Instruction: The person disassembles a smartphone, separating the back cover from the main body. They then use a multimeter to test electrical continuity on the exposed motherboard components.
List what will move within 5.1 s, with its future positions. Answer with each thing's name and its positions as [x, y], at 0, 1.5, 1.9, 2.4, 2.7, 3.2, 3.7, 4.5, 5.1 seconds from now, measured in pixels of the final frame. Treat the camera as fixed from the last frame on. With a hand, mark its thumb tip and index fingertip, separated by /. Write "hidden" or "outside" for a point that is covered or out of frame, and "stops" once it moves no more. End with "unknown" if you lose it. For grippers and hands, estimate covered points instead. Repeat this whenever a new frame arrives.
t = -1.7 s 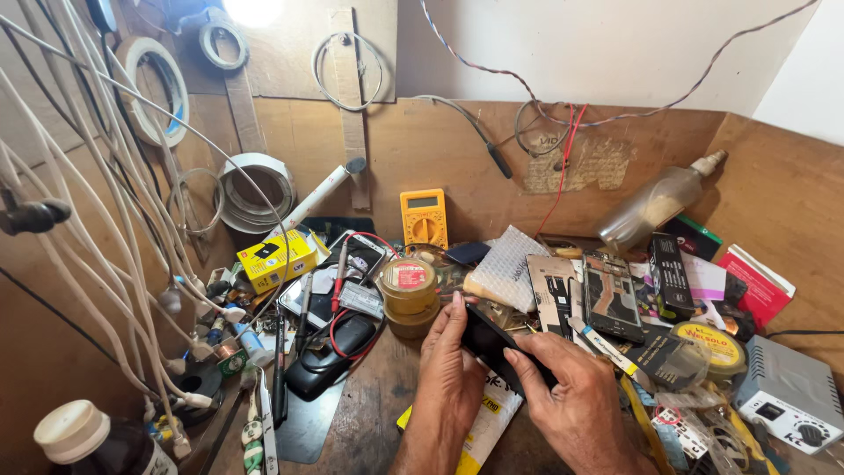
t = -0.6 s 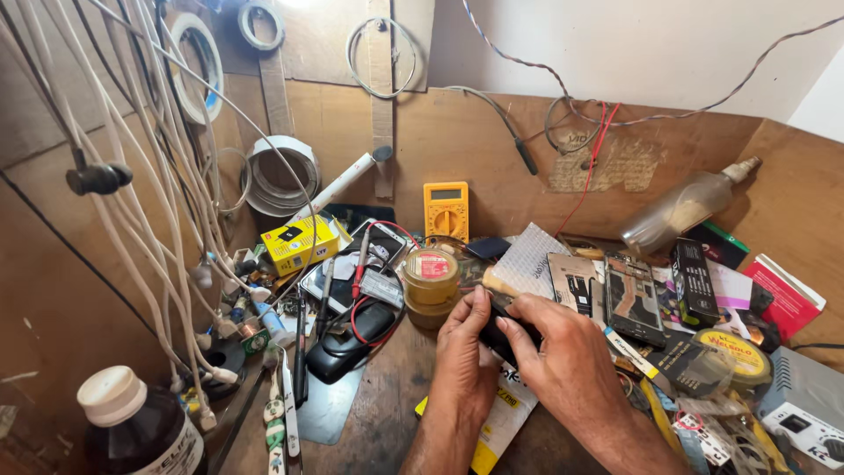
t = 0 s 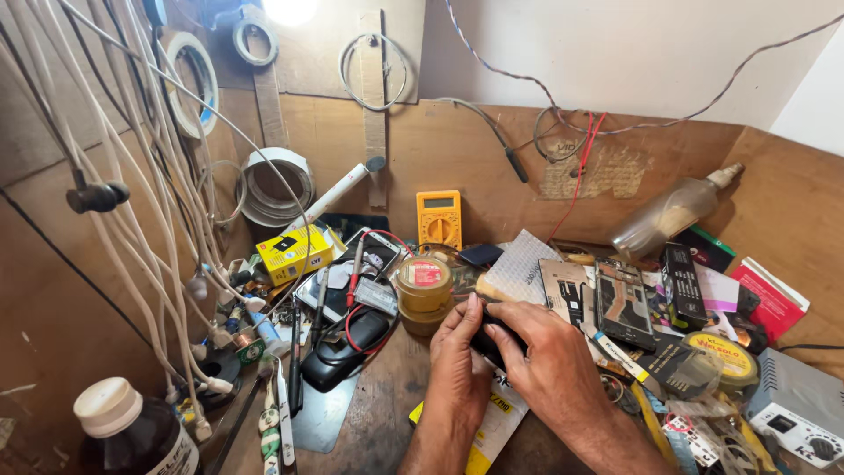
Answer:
black smartphone: [493, 340] [493, 345] [485, 342] [519, 357] [519, 357] [502, 348] [525, 356] [574, 326] [559, 328]
left hand: [469, 300]/[483, 301] [467, 301]/[474, 303] [466, 301]/[477, 302] [472, 299]/[480, 301] [473, 297]/[476, 305] [469, 300]/[474, 308] [481, 299]/[491, 296] [538, 335]/[537, 317] [516, 328]/[517, 310]
right hand: [492, 331]/[491, 307] [503, 344]/[504, 330] [484, 327]/[481, 306] [583, 396]/[590, 377] [569, 386]/[575, 370] [512, 346]/[518, 335] [512, 309]/[510, 291] [582, 331]/[583, 313] [573, 345]/[568, 320]

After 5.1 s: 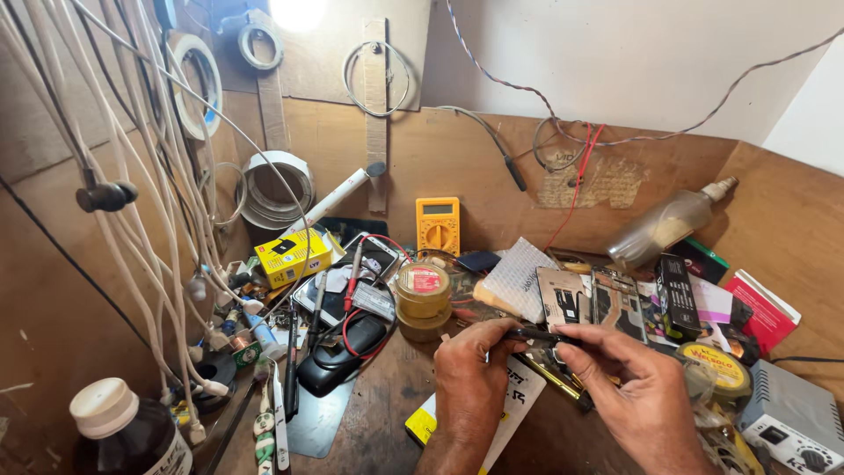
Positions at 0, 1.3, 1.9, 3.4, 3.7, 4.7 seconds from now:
black smartphone: [554, 340] [552, 349] [551, 349] [537, 353] [525, 370] [516, 366]
left hand: [511, 339]/[513, 321] [512, 344]/[516, 328] [513, 346]/[514, 330] [473, 309]/[491, 313] [477, 313]/[479, 315] [467, 310]/[475, 309]
right hand: [568, 358]/[563, 333] [567, 356]/[562, 342] [566, 353]/[562, 340] [560, 378]/[567, 354] [548, 383]/[557, 364] [532, 392]/[547, 370]

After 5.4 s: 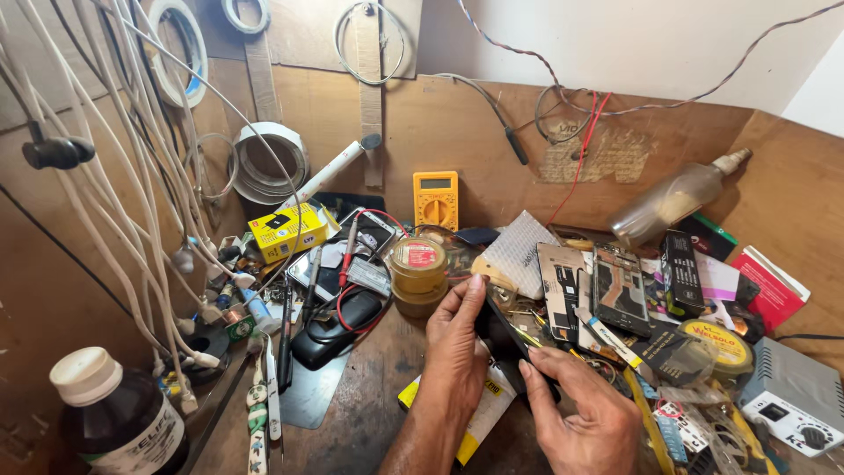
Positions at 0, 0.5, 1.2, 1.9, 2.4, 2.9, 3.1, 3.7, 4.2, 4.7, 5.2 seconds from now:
black smartphone: [509, 340] [505, 341] [498, 342] [508, 347] [495, 335] [482, 328] [501, 343] [516, 307] [519, 307] [530, 313] [528, 316]
left hand: [475, 282]/[482, 281] [471, 280]/[478, 283] [469, 286]/[478, 283] [469, 283]/[475, 283] [467, 284]/[473, 280] [462, 283]/[468, 282] [466, 281]/[474, 281] [503, 295]/[473, 270] [487, 286]/[498, 269] [486, 285]/[486, 252] [489, 285]/[486, 253]
right hand: [529, 371]/[537, 352] [520, 366]/[529, 345] [500, 350]/[508, 324] [555, 392]/[559, 372] [506, 339]/[511, 322] [481, 308]/[476, 292] [482, 310]/[479, 288] [532, 304]/[536, 311] [551, 302]/[536, 302] [559, 300]/[540, 319] [552, 310]/[545, 336]

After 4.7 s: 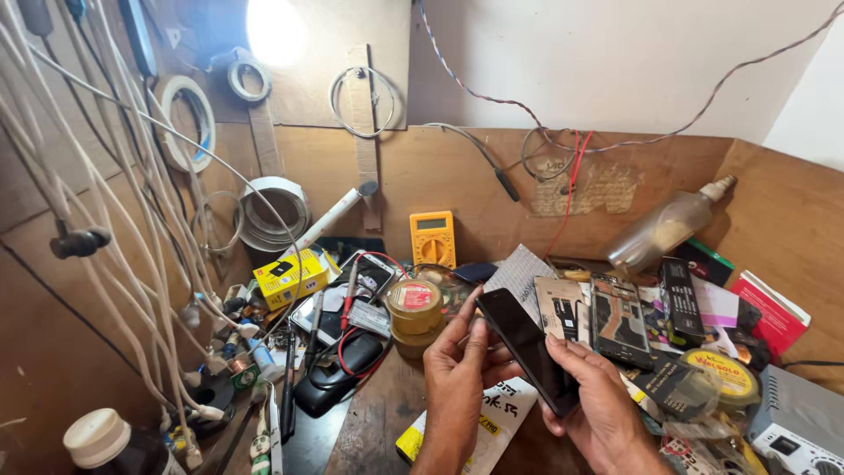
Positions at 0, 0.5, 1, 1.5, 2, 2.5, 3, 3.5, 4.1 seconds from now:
black smartphone: [527, 348] [527, 351] [528, 357] [521, 383] [518, 399] [496, 410] [508, 426] [505, 414] [489, 350]
small SIM card tray: hidden hidden hidden hidden hidden [441, 344] [495, 371] [546, 338] [567, 324]
left hand: [481, 323]/[481, 288] [485, 323]/[481, 289] [462, 310]/[488, 322] [343, 298]/[382, 337] [446, 389]/[424, 377] [435, 345]/[432, 341] [490, 383]/[487, 372] [510, 466]/[497, 370] [522, 339]/[492, 335]
right hand: [556, 333]/[539, 353] [551, 343]/[546, 370] [540, 347]/[532, 338] [543, 354]/[531, 358] [530, 362]/[531, 373] [504, 368]/[501, 383] [504, 381]/[497, 375] [552, 342]/[547, 332] [568, 336]/[569, 319]

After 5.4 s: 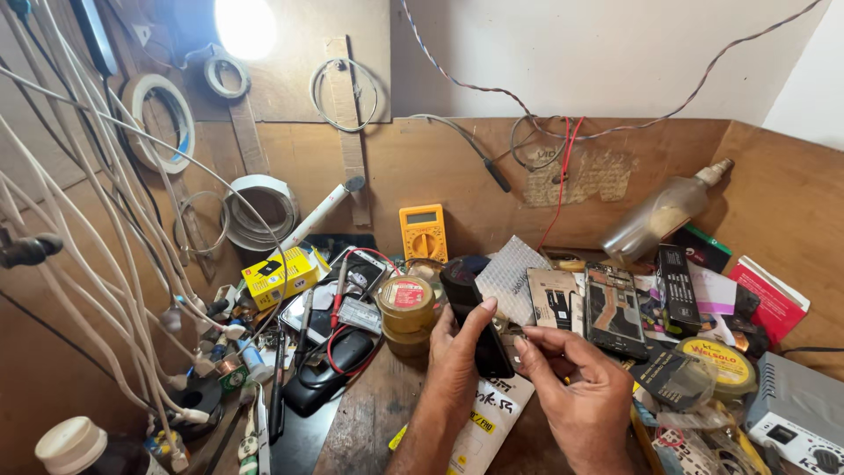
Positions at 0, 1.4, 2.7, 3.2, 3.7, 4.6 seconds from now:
right hand: [523, 348]/[528, 329] [528, 345]/[526, 331] [508, 358]/[525, 314] [514, 351]/[519, 333] [500, 367]/[504, 334] [506, 355]/[515, 334]

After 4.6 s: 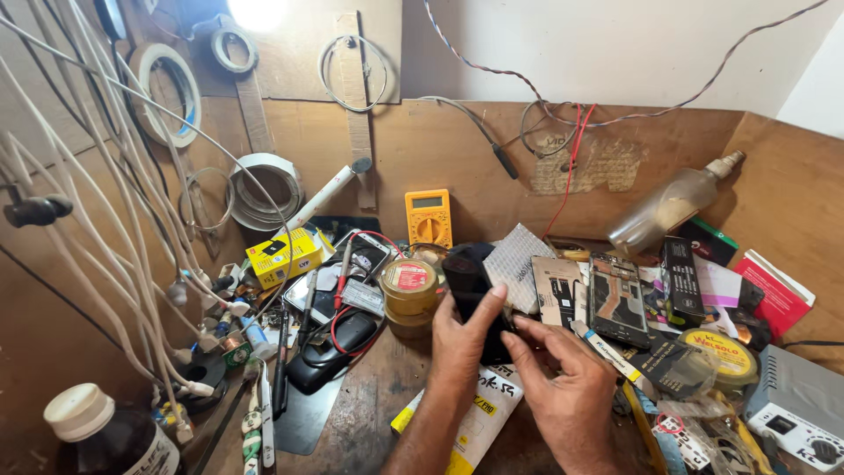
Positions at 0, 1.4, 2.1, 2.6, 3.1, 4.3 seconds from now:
black smartphone: [475, 307] [475, 308] [479, 306] [483, 305] [467, 305] [402, 261]
small SIM card tray: [509, 319] [516, 318] [520, 322] [521, 322] [500, 329] [499, 369]
left hand: [497, 292]/[493, 283] [493, 299]/[485, 279] [501, 303]/[488, 279] [511, 308]/[490, 278] [488, 296]/[480, 281] [407, 256]/[410, 224]
right hand: [510, 339]/[519, 318] [525, 331]/[530, 317] [521, 340]/[523, 326] [520, 340]/[522, 326] [494, 357]/[505, 334] [479, 370]/[477, 359]

